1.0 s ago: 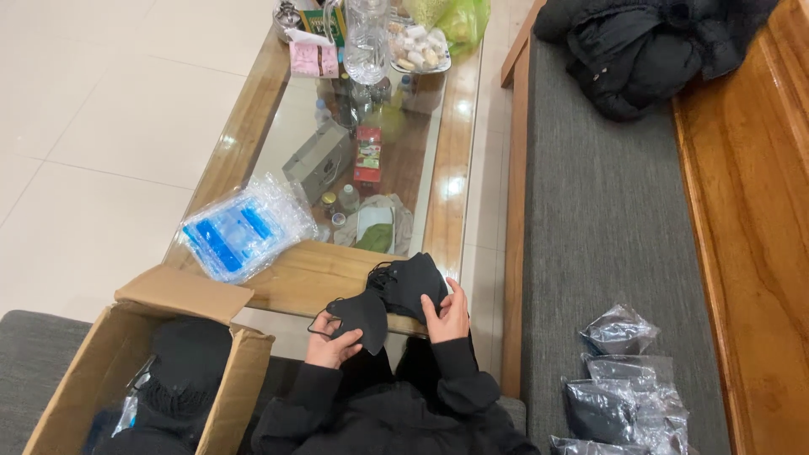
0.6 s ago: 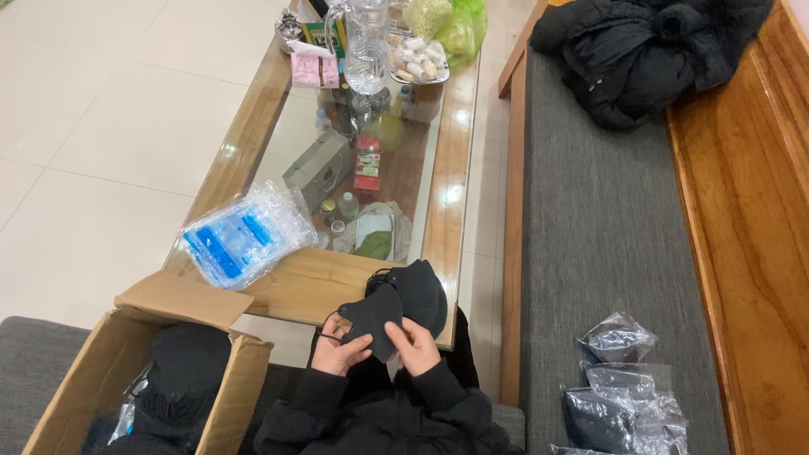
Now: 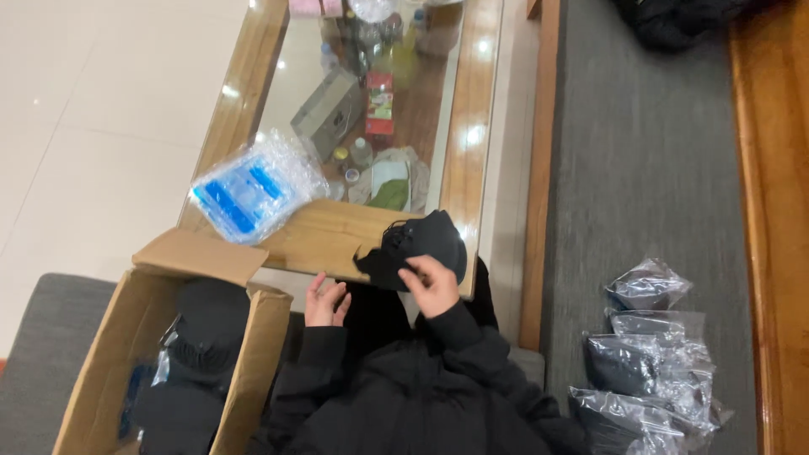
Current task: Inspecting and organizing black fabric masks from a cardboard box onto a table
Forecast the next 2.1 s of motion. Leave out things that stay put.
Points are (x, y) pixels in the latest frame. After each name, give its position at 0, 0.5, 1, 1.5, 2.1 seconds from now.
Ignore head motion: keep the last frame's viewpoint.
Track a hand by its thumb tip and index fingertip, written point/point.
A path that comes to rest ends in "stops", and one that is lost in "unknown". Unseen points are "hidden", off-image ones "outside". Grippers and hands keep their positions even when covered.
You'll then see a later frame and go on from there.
single black fabric mask: (387, 267) (433, 243) hidden hidden hidden
stack of black fabric masks: (430, 241) (430, 241) (430, 241) (418, 258) (428, 264)
left hand: (344, 285)/(327, 277) (354, 294)/(338, 279) (372, 285)/(360, 266) (406, 262)/(390, 214) (418, 268)/(429, 229)
right hand: (401, 273)/(407, 262) (445, 253)/(457, 241) (439, 256)/(467, 237) (427, 266)/(443, 250) (429, 270)/(434, 246)

